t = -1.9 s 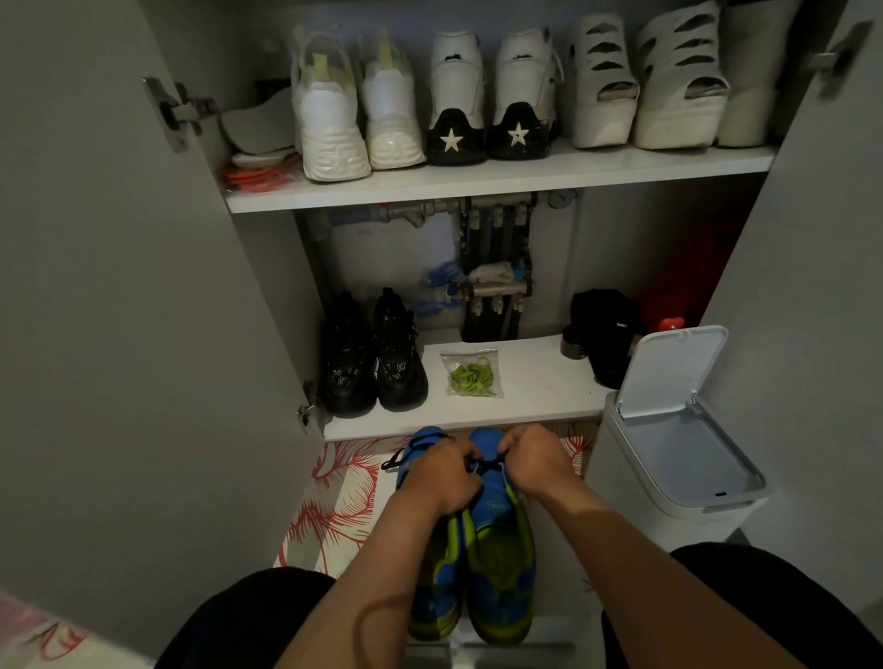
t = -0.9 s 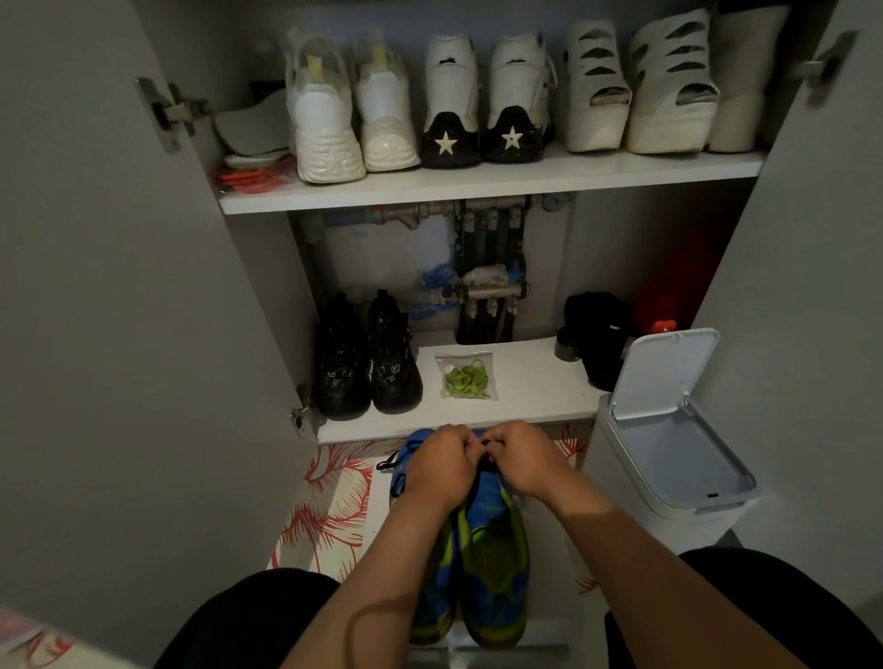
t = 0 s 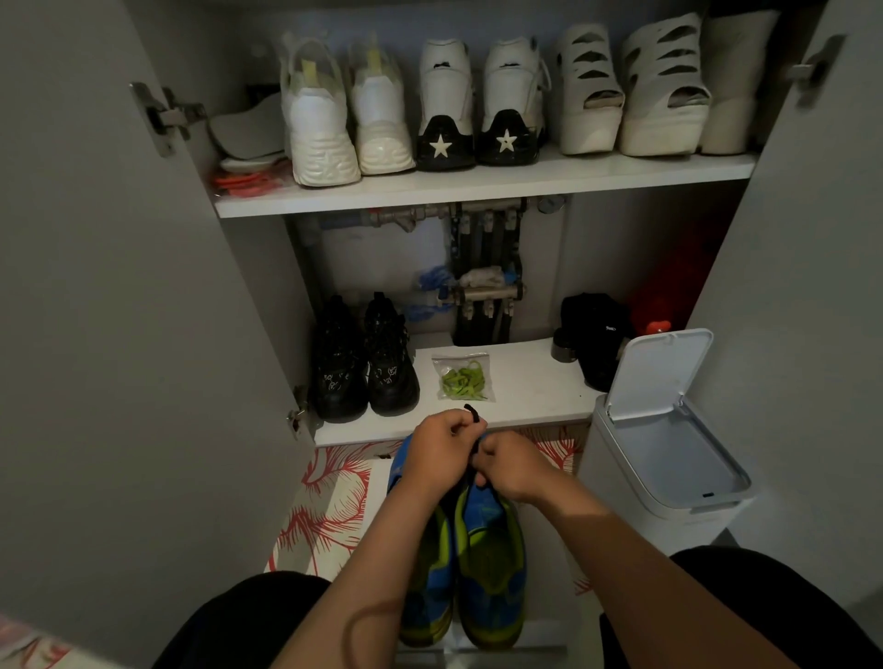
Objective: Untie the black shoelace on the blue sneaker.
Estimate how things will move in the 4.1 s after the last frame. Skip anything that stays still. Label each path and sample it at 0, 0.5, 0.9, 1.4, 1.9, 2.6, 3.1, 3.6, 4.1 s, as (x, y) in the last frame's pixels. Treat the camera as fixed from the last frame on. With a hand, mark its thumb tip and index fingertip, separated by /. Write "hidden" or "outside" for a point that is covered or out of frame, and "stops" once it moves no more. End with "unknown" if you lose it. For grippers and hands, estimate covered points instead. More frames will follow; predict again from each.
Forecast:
black shoelace: (475, 435) (489, 422) (471, 434) (482, 420) (482, 442) (487, 466) (478, 458) (483, 454) (468, 443)
left hand: (480, 424)/(474, 442) (478, 461)/(470, 477) (475, 414)/(467, 439) (478, 466)/(493, 464) (470, 466)/(491, 449) (464, 452)/(465, 457) (465, 450)/(473, 454) (463, 432)/(468, 435) (444, 433)/(449, 431)
right hand: (478, 460)/(481, 479) (512, 401)/(500, 418) (477, 459)/(476, 467) (499, 405)/(487, 417) (532, 462)/(534, 408) (509, 473)/(515, 467) (485, 471)/(485, 465) (473, 441)/(480, 446) (477, 459)/(489, 463)

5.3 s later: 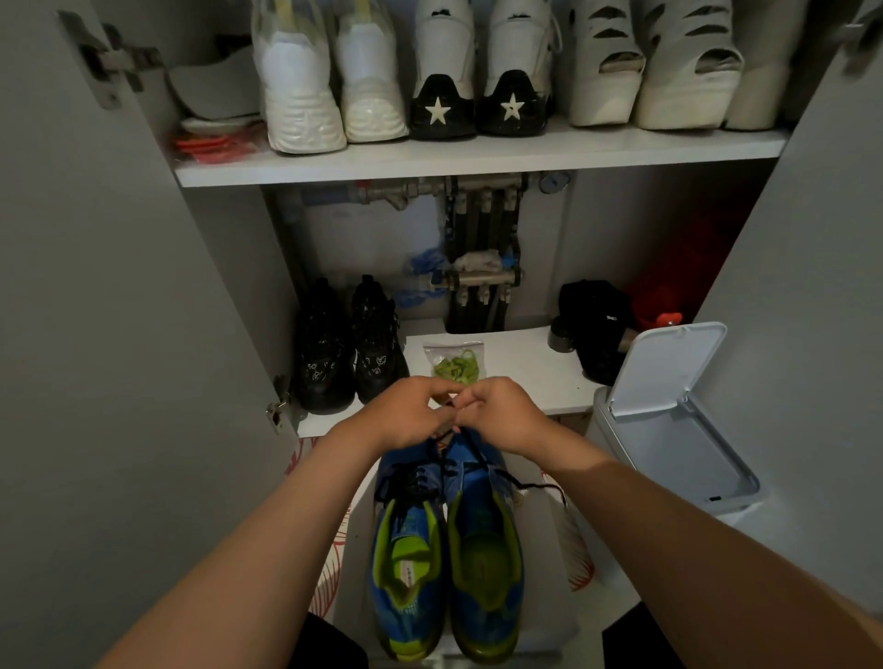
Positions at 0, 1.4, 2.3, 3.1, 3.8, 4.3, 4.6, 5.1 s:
black shoelace: (486, 459) (462, 428) (465, 455) (437, 448) (459, 462) (472, 462) (479, 463) (481, 453)
left hand: (454, 409)/(471, 385) (436, 397)/(439, 411) (461, 462)/(466, 455) (380, 426)/(376, 406) (460, 482)/(464, 453) (471, 474)/(466, 461) (465, 470)/(467, 462) (474, 462)/(469, 463)
right hand: (455, 418)/(453, 418) (476, 458)/(467, 456) (477, 459)/(474, 462) (482, 468)/(463, 455) (485, 461)/(480, 449) (485, 474)/(472, 454) (501, 451)/(491, 449) (496, 462)/(469, 439)

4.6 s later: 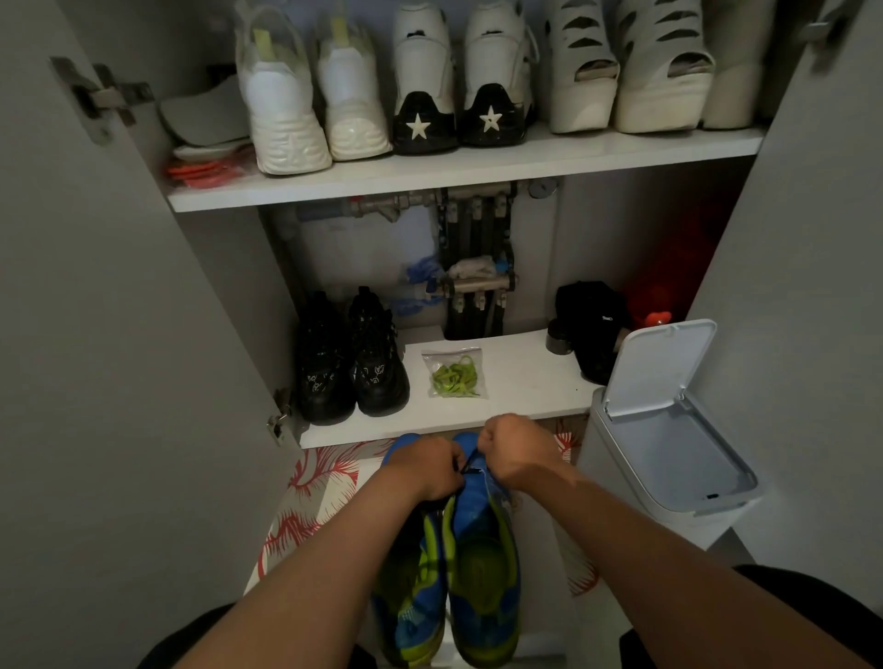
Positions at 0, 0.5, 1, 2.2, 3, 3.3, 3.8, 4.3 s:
black shoelace: (475, 468) (476, 458) (481, 441) (481, 441) (477, 466) (484, 441) (518, 471) (476, 467)
left hand: (461, 476)/(463, 467) (469, 467)/(465, 469) (458, 480)/(460, 478) (465, 480)/(457, 484) (474, 478)/(471, 468) (472, 472)/(455, 480) (464, 479)/(468, 472) (463, 471)/(471, 470)
right hand: (496, 456)/(487, 454) (491, 466)/(464, 444) (507, 416)/(497, 426) (497, 417)/(492, 424) (495, 462)/(496, 470) (504, 427)/(494, 434) (511, 404)/(502, 408) (476, 467)/(475, 436)

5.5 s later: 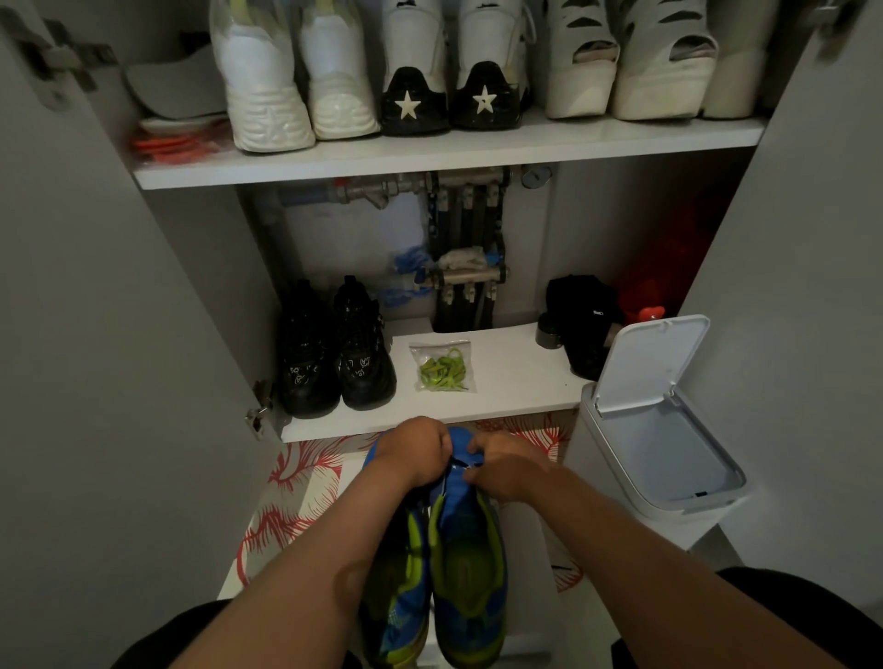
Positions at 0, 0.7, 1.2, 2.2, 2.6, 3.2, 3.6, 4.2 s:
black shoelace: (459, 463) (455, 457) (459, 448) (438, 433) (440, 414) (440, 421) (431, 398) (441, 429)
left hand: (444, 441)/(446, 452) (433, 446)/(447, 444) (459, 434)/(444, 437) (438, 429)/(444, 430) (420, 383)/(426, 393) (433, 415)/(444, 420) (395, 357)/(412, 356) (432, 418)/(439, 426)
right hand: (463, 472)/(467, 444) (464, 475)/(459, 443) (470, 474)/(457, 449) (445, 440)/(453, 454) (457, 452)/(468, 459) (444, 432)/(444, 439) (451, 453)/(463, 470) (444, 434)/(443, 448)

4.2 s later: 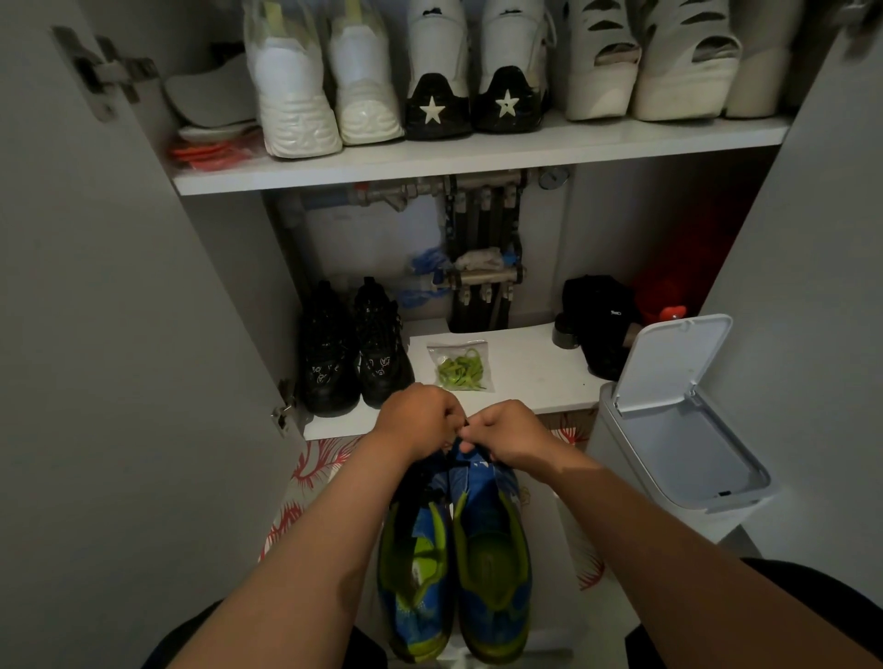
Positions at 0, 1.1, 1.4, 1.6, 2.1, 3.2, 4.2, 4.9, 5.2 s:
black shoelace: (464, 426) (464, 431) (429, 392) (442, 451) (449, 453) (453, 380) (468, 397) (436, 379) (446, 381)
left hand: (455, 416)/(461, 423) (445, 419)/(451, 430) (415, 381)/(413, 386) (401, 424)/(402, 429) (434, 455)/(451, 453) (429, 351)/(444, 362) (466, 419)/(472, 433) (415, 330)/(421, 351) (431, 369)/(441, 385)
right hand: (466, 432)/(465, 446) (470, 451)/(465, 450) (495, 471)/(478, 463) (490, 455)/(472, 455) (464, 460)/(468, 467) (473, 385)/(473, 400) (473, 363)/(462, 366) (460, 437)/(459, 454) (465, 388)/(456, 402)

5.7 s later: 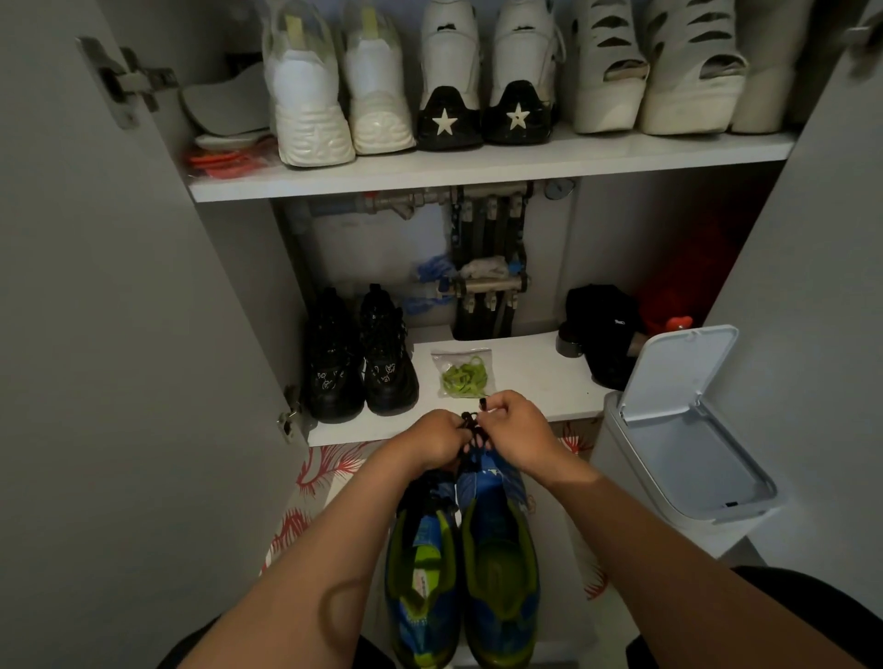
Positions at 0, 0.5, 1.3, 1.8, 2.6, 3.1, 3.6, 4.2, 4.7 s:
black shoelace: (473, 422) (480, 417) (413, 381) (484, 402) (504, 541) (500, 556) stops
left hand: (465, 436)/(471, 450) (476, 415)/(488, 426) (370, 335)/(386, 346) (488, 425)/(499, 419) (504, 566)/(502, 556) (403, 481)/(413, 469) (398, 509)/(402, 498) (392, 529)/(397, 519) (405, 509)/(397, 517)
right hand: (481, 415)/(480, 412) (496, 448)/(490, 449) (472, 402)/(469, 428) (513, 375)/(505, 384) (535, 558)/(519, 551) (510, 503)/(480, 492) (434, 520)/(421, 493) (423, 468)/(421, 475) (411, 529)/(433, 510)

